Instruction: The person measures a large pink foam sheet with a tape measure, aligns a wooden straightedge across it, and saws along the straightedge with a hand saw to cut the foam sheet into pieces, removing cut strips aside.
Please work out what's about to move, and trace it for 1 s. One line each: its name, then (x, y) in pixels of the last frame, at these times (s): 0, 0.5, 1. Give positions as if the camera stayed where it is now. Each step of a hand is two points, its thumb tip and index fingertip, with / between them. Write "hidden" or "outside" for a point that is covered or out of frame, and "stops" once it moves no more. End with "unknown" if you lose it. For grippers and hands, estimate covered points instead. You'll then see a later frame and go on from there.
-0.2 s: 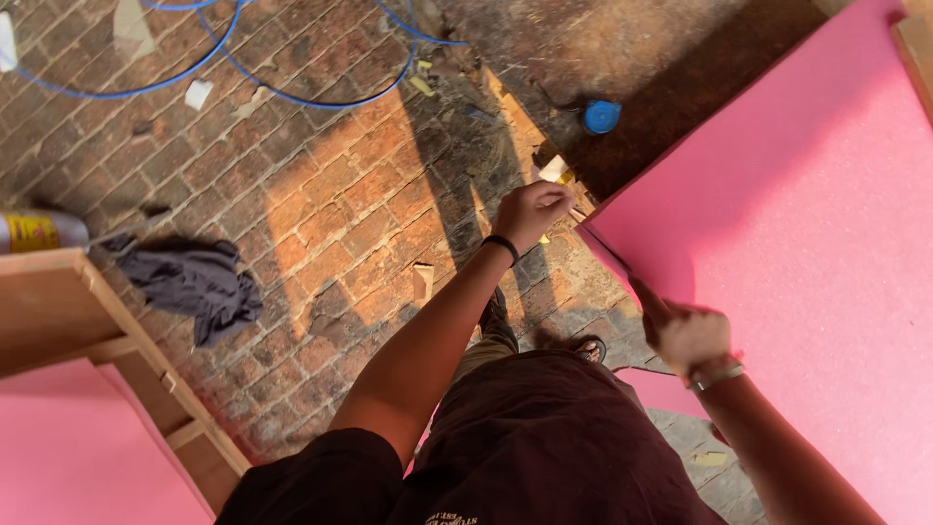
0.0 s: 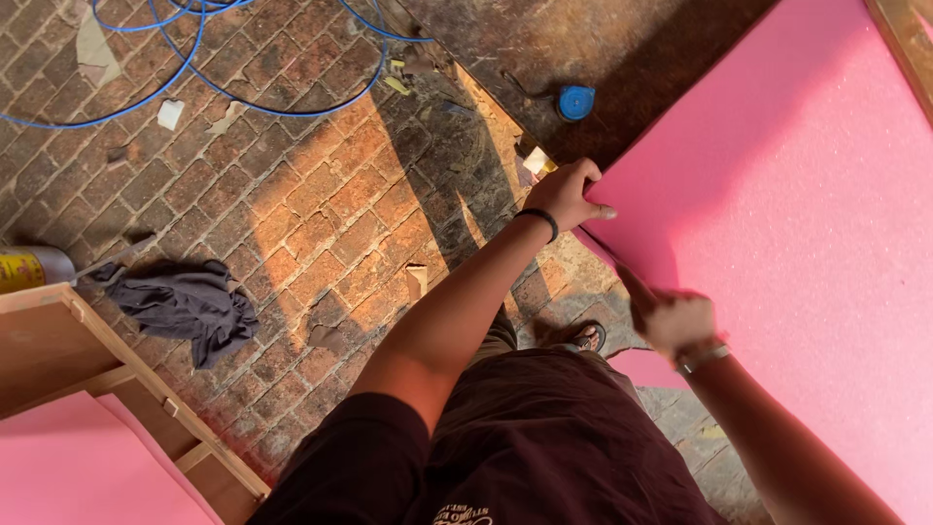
right hand: (632, 282)/(616, 253) (634, 296)/(622, 263) (644, 302)/(617, 267)

